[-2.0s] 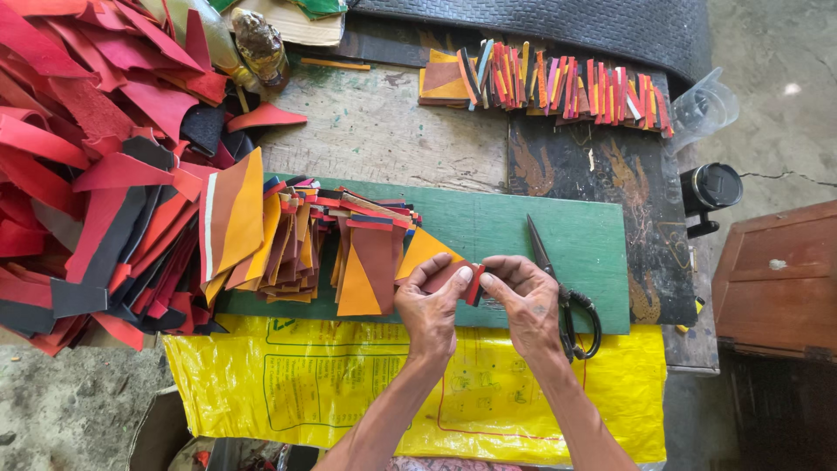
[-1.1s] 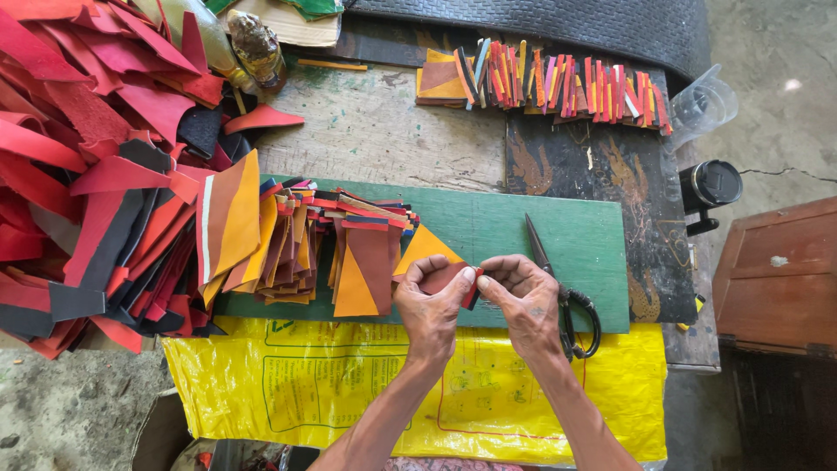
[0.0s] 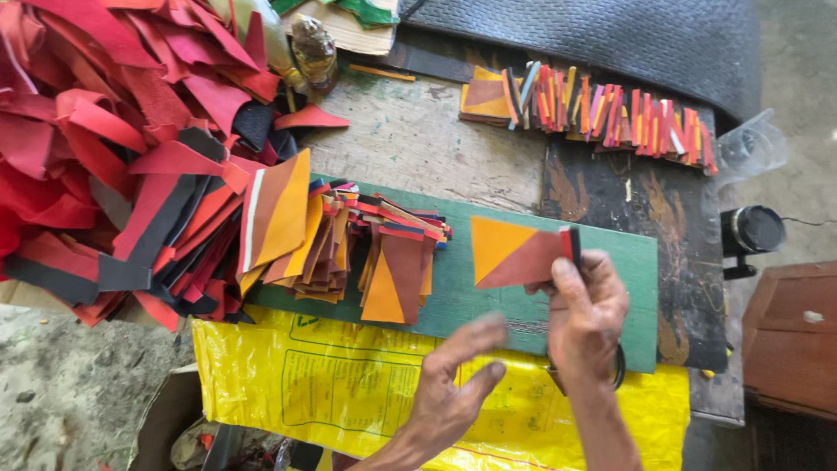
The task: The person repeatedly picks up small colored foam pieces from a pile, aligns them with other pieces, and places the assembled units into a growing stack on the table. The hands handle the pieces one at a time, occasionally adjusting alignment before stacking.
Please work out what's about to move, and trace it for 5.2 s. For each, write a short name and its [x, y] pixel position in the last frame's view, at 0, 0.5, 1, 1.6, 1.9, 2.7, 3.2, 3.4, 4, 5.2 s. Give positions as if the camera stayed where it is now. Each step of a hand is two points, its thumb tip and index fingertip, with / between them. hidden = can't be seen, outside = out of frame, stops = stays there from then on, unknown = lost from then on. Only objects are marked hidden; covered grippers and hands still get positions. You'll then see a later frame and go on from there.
yellow and reddish-brown foam panel with red-black edge: [521, 254] [388, 270] [408, 256] stops
yellow and brown foam panel: [487, 96] [487, 96] [487, 96] [491, 75] [503, 98] [515, 99] [514, 106] [511, 107] [496, 73] [548, 235]
orange and black foam strip: [510, 97] [510, 97] [510, 97] hidden hidden hidden hidden hidden hidden [567, 210]
left hand: [499, 370]/[501, 341] [405, 385]/[415, 357] [495, 102]/[515, 71] [494, 114]/[528, 81] [497, 109]/[522, 90] [512, 132]/[533, 83] [505, 127]/[524, 96] [507, 116]/[522, 95] [522, 111]/[517, 104] [545, 251]/[542, 206]
right hand: [563, 267]/[565, 261] [406, 241]/[413, 209] [567, 116]/[565, 92] [549, 103]/[536, 75] [557, 103]/[540, 74] [564, 100]/[547, 70] [561, 98]/[546, 72] [561, 98]/[546, 73] [556, 95]/[544, 71] [566, 245]/[561, 214]

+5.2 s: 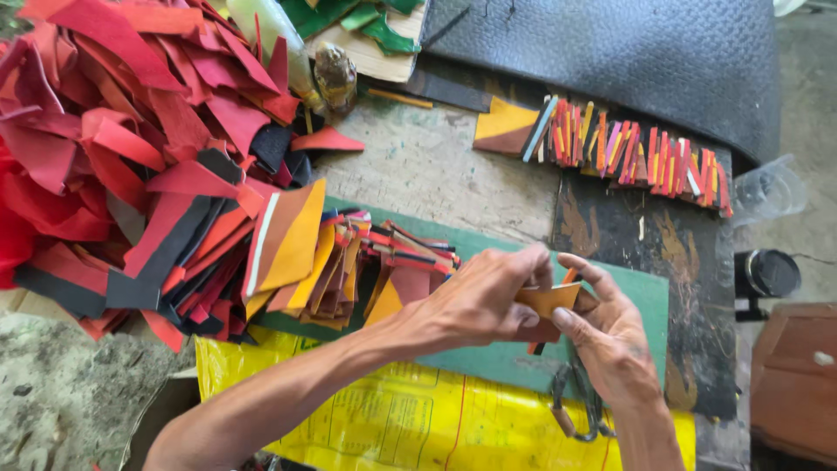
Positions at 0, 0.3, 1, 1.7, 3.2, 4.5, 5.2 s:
yellow and brown foam panel: [547, 307] [523, 330] [518, 371] [489, 315] stops
orange and black foam strip: [568, 280] [567, 311] [565, 421] [577, 332] [538, 306] [536, 316] [535, 319]
left hand: [542, 320]/[543, 273] [499, 372]/[495, 337] [518, 405]/[523, 382] [497, 366]/[502, 339] [508, 333]/[498, 297] [510, 332]/[496, 301] [506, 333]/[498, 305]
right hand: [565, 311]/[563, 276] [557, 339]/[560, 313] [572, 394]/[564, 386] [580, 383]/[578, 366] [529, 341]/[531, 320] [527, 339]/[539, 307] [527, 341]/[540, 311]

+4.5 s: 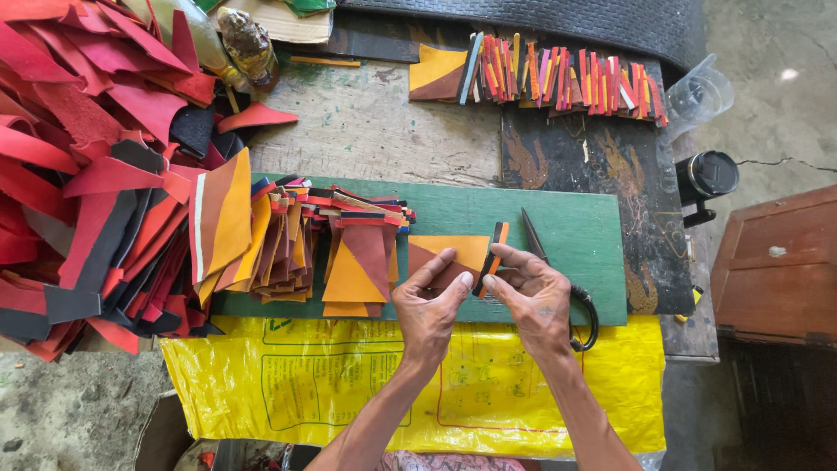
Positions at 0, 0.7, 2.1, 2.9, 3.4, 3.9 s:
yellow and brown foam panel: [447, 262] [448, 262] [434, 319] stops
orange and black foam strip: [492, 258] [492, 261] [482, 298] stops
left hand: [468, 277]/[452, 251] [465, 280]/[455, 255] [463, 308]/[460, 295] [459, 308]/[461, 292] [460, 313]/[461, 295] [465, 305]/[466, 293]
right hand: [487, 281]/[494, 249] [488, 284]/[496, 253] [483, 315]/[480, 286] [480, 314]/[479, 284] [477, 315]/[476, 286] [483, 310]/[484, 283]

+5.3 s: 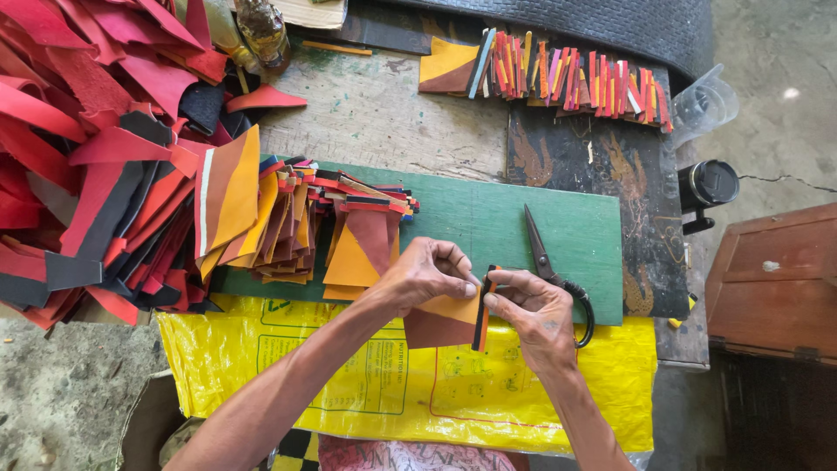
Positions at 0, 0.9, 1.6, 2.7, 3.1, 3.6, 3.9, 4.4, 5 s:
yellow and brown foam panel: [442, 318] [443, 319] [443, 317] [449, 319] [445, 320] [444, 315] [446, 314] [445, 316] [460, 310]
orange and black foam strip: [484, 310] [485, 312] [482, 311] [486, 296] [486, 299] [483, 293] [481, 298] [479, 293] [463, 251]
left hand: [471, 290]/[466, 273] [475, 292]/[467, 276] [474, 292]/[463, 280] [464, 298]/[444, 301] [470, 301]/[446, 295] [466, 293]/[455, 283] [470, 294]/[447, 286] [465, 292]/[439, 293] [463, 265]/[429, 267]
right hand: [489, 301]/[491, 278] [492, 296]/[496, 277] [489, 296]/[493, 278] [491, 291]/[483, 292] [489, 297]/[483, 297] [486, 293]/[485, 289] [484, 299]/[480, 295] [473, 297]/[476, 294] [485, 276]/[471, 276]

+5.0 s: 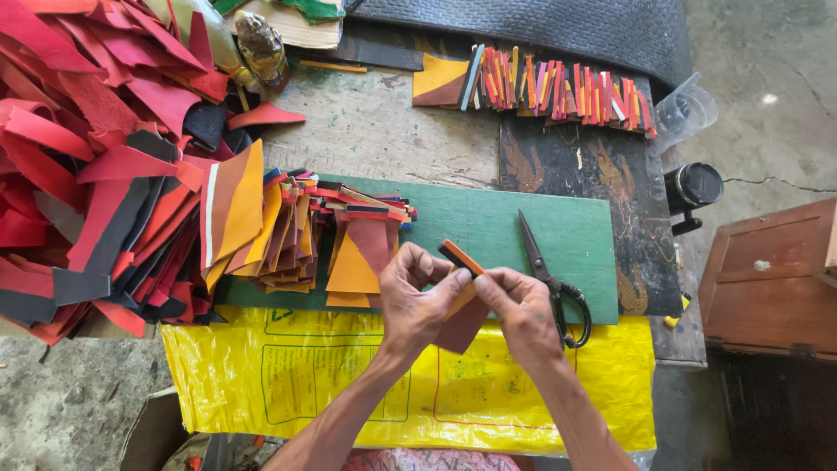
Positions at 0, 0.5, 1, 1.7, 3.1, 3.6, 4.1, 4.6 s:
yellow and brown foam panel: [460, 317] [461, 323] [387, 273] [373, 265] stops
orange and black foam strip: [462, 259] [471, 279] [385, 228] [370, 225] stops
yellow and brown foam panel: [439, 81] [439, 81] [439, 81] [439, 81] hidden [460, 129] [494, 159] [449, 229]
blue and black foam strip: [471, 77] [471, 77] [471, 77] [471, 77] hidden [493, 105] [526, 179] [490, 239]
left hand: [462, 272]/[430, 275] [455, 280]/[431, 301] [329, 314]/[313, 307] [463, 105]/[482, 82] [477, 19]/[489, 14] [485, 94]/[499, 49] [482, 208]/[480, 175] [468, 266]/[467, 242]
right hand: [484, 282]/[471, 283] [471, 290]/[467, 290] [399, 250]/[408, 230] [517, 155]/[521, 141] [505, 106]/[492, 97] [512, 102]/[500, 93] [526, 178]/[532, 149] [518, 234]/[506, 239]

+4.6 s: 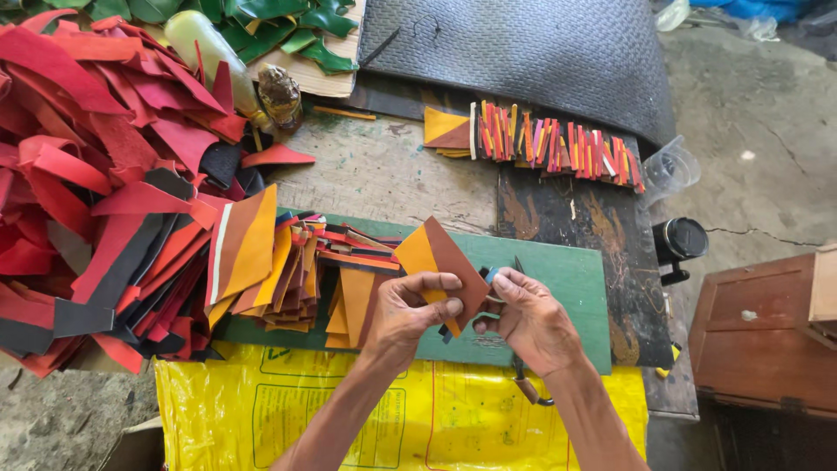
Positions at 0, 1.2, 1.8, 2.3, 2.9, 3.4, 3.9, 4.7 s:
blue and black foam strip: [480, 281] [489, 293] [487, 295] [487, 294] [488, 294] [486, 289] [486, 294] [488, 298]
left hand: [458, 307]/[458, 284] [467, 302]/[462, 265] [472, 314]/[460, 265] [472, 312]/[458, 265] [472, 312]/[458, 264] [468, 308]/[450, 263] [472, 313]/[455, 265] [472, 308]/[456, 268]
right hand: [507, 279]/[495, 282] [489, 314]/[486, 298] [489, 314]/[486, 297] [488, 313]/[486, 296] [487, 313]/[487, 296] [480, 317]/[486, 295] [489, 317]/[506, 286] [483, 318]/[489, 288]

